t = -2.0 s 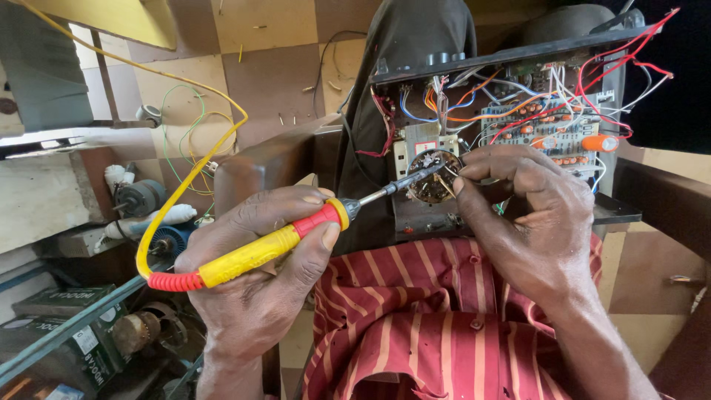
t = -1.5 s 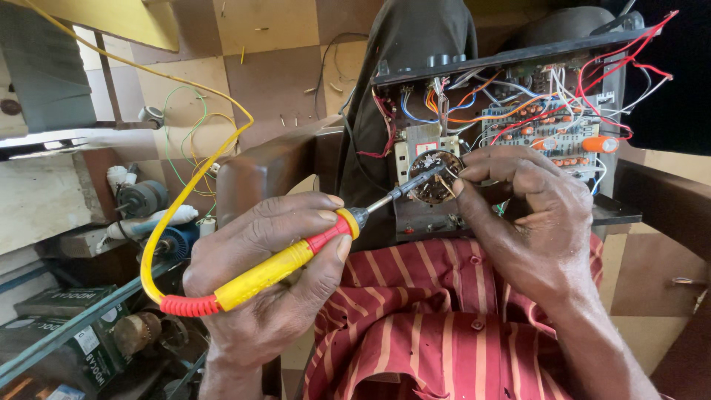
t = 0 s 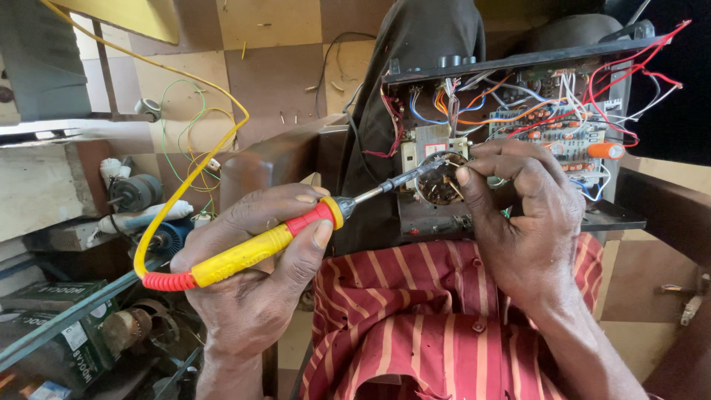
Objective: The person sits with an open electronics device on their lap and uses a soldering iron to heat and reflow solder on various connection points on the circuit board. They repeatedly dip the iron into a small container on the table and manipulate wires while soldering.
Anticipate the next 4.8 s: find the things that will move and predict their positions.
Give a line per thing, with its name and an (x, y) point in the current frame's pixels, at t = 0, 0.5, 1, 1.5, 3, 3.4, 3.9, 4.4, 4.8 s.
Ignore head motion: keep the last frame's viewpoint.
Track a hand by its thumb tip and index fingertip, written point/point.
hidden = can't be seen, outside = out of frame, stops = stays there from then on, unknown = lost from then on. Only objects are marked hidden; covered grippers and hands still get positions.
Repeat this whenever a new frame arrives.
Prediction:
yellow and red soldering iron: (297, 226) (312, 234) (317, 238) (310, 234) (292, 174) stops
left hand: (321, 229)/(308, 208) (332, 232)/(321, 215) (342, 234)/(326, 215) (330, 231)/(316, 213) (271, 151)/(281, 160) stops
right hand: (462, 172)/(481, 168) (461, 174)/(482, 169) (460, 174)/(483, 174) (463, 172)/(484, 170) (476, 186)/(492, 173) stops

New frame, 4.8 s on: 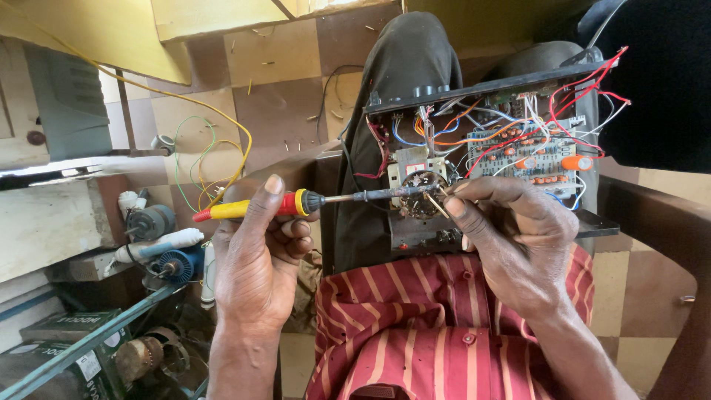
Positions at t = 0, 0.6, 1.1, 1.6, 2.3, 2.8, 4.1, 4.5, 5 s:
yellow and red soldering iron: (288, 204) (287, 204) (288, 204) (286, 205) (287, 205) (280, 207) (298, 263) (303, 265) (331, 288)
thin wooden matchstick: (446, 193) (445, 193) (445, 192) (444, 192) (444, 192) (443, 193) (429, 197) stops
left hand: (267, 186)/(277, 191) (268, 186)/(277, 192) (268, 186)/(278, 191) (267, 187)/(275, 193) (269, 188)/(278, 193) (259, 193)/(267, 197) (318, 267)/(301, 252) (326, 267)/(306, 246) (357, 281)/(334, 261)
right hand: (454, 208)/(461, 195) (455, 206)/(462, 194) (454, 206)/(463, 193) (456, 204)/(466, 192) (455, 202)/(468, 189) (452, 202)/(463, 188) (440, 215)/(452, 196) stops

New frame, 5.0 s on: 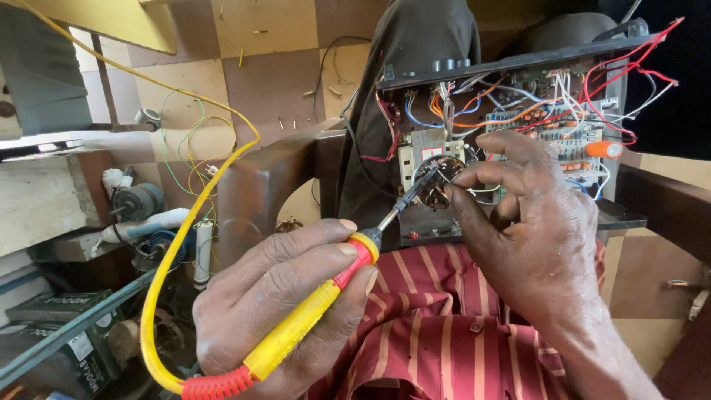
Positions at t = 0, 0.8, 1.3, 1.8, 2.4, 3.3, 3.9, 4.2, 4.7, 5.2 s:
yellow and red soldering iron: (344, 276) (357, 278) (334, 263) (342, 266) (364, 283) (333, 261) (241, 199) (240, 172) outside outside
thin wooden matchstick: (447, 179) (448, 180) (446, 179) (446, 180) (447, 181) (453, 180) (537, 117) (557, 84) outside outside
left hand: (372, 268)/(349, 245) (381, 269)/(355, 248) (363, 257)/(334, 242) (372, 259)/(344, 240) (390, 270)/(366, 250) (358, 255)/(333, 236) (238, 204)/(237, 175) (240, 166)/(246, 146) outside outside
right hand: (455, 199)/(465, 181) (458, 198)/(468, 180) (456, 200)/(472, 178) (456, 200)/(481, 163) (455, 199)/(488, 155) (463, 199)/(483, 180) (543, 140)/(579, 118) (567, 106)/(604, 79) outside outside

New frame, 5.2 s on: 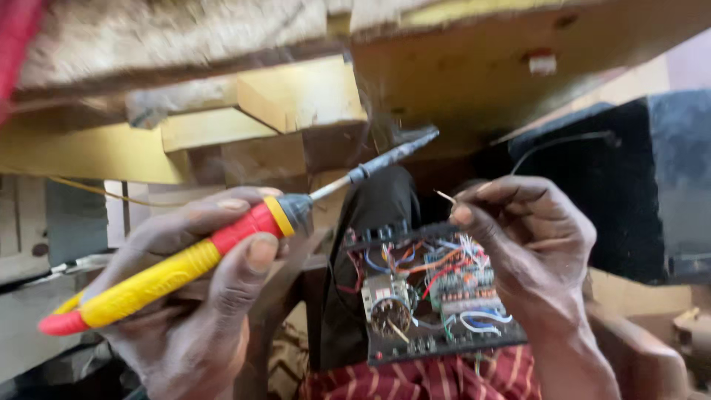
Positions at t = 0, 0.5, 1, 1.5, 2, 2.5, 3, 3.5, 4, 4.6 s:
yellow and red soldering iron: (230, 237) (267, 332) (273, 360) (278, 373) (290, 370) (295, 366) (305, 382) (290, 379) (298, 377) (302, 376)
thin wooden matchstick: (447, 197) (457, 307) (414, 307) (403, 307) stops
left hand: (260, 244)/(231, 217) (286, 336)/(271, 318) (291, 365)/(280, 350) (297, 376)/(286, 357) (309, 372)/(297, 354) (313, 367)/(302, 350) (321, 379)/(309, 362) (311, 375)/(298, 358) (315, 373)/(303, 358) (317, 371)/(307, 359)
right hand: (462, 216)/(482, 195) (470, 316)/(489, 304) (425, 315)/(434, 308) (412, 312)/(424, 311) (415, 312)/(429, 307) (416, 314)/(422, 307) (414, 315)/(423, 311) (413, 314)/(426, 313) (413, 315)/(422, 309) (415, 312)/(427, 304)

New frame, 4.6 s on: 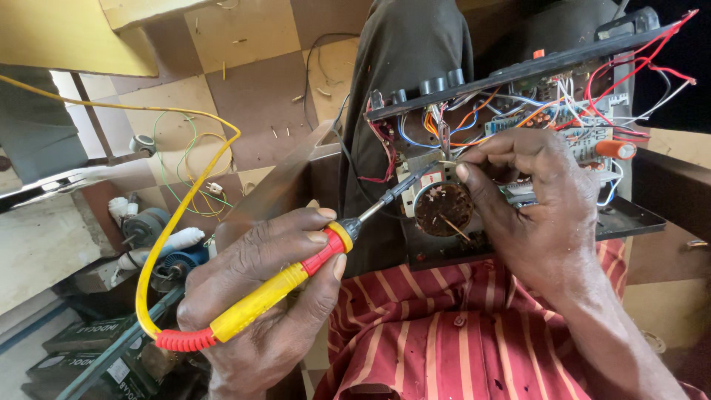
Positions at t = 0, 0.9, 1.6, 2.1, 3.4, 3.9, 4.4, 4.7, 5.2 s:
yellow and red soldering iron: (313, 262) (309, 259) (302, 257) (318, 258) (313, 297) stops
thin wooden matchstick: (449, 162) (449, 160) (447, 160) (449, 160) (465, 203) stops
left hand: (335, 254)/(317, 239) (332, 254)/(313, 235) (326, 254)/(308, 233) (336, 255)/(318, 236) (340, 291)/(318, 275) stops
right hand: (465, 170)/(484, 155) (466, 170)/(490, 153) (464, 170)/(488, 152) (466, 168)/(487, 153) (471, 210)/(525, 196) stops

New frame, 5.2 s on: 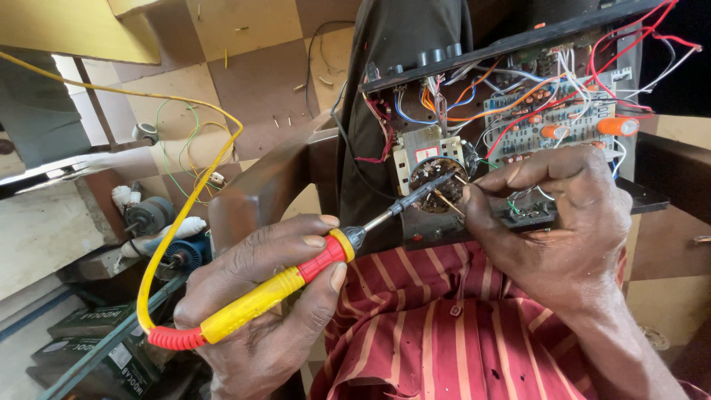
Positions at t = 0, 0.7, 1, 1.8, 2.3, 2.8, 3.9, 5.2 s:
yellow and red soldering iron: (311, 269) (309, 268) (308, 267) (301, 265) (308, 263) (309, 264) (263, 247) (287, 221)
thin wooden matchstick: (462, 180) (463, 180) (463, 179) (464, 180) (463, 179) (462, 180) (465, 175) (438, 136)
left hand: (336, 263)/(315, 243) (335, 264)/(315, 244) (334, 265)/(313, 243) (328, 265)/(308, 244) (334, 261)/(314, 244) (335, 262)/(315, 245) (288, 253)/(269, 224) (312, 225)/(290, 201)
right hand: (472, 190)/(525, 173) (471, 189)/(523, 174) (471, 189)/(524, 173) (474, 187)/(528, 171) (475, 188)/(526, 170) (472, 187)/(526, 172) (487, 181)/(537, 164) (457, 141)/(499, 128)

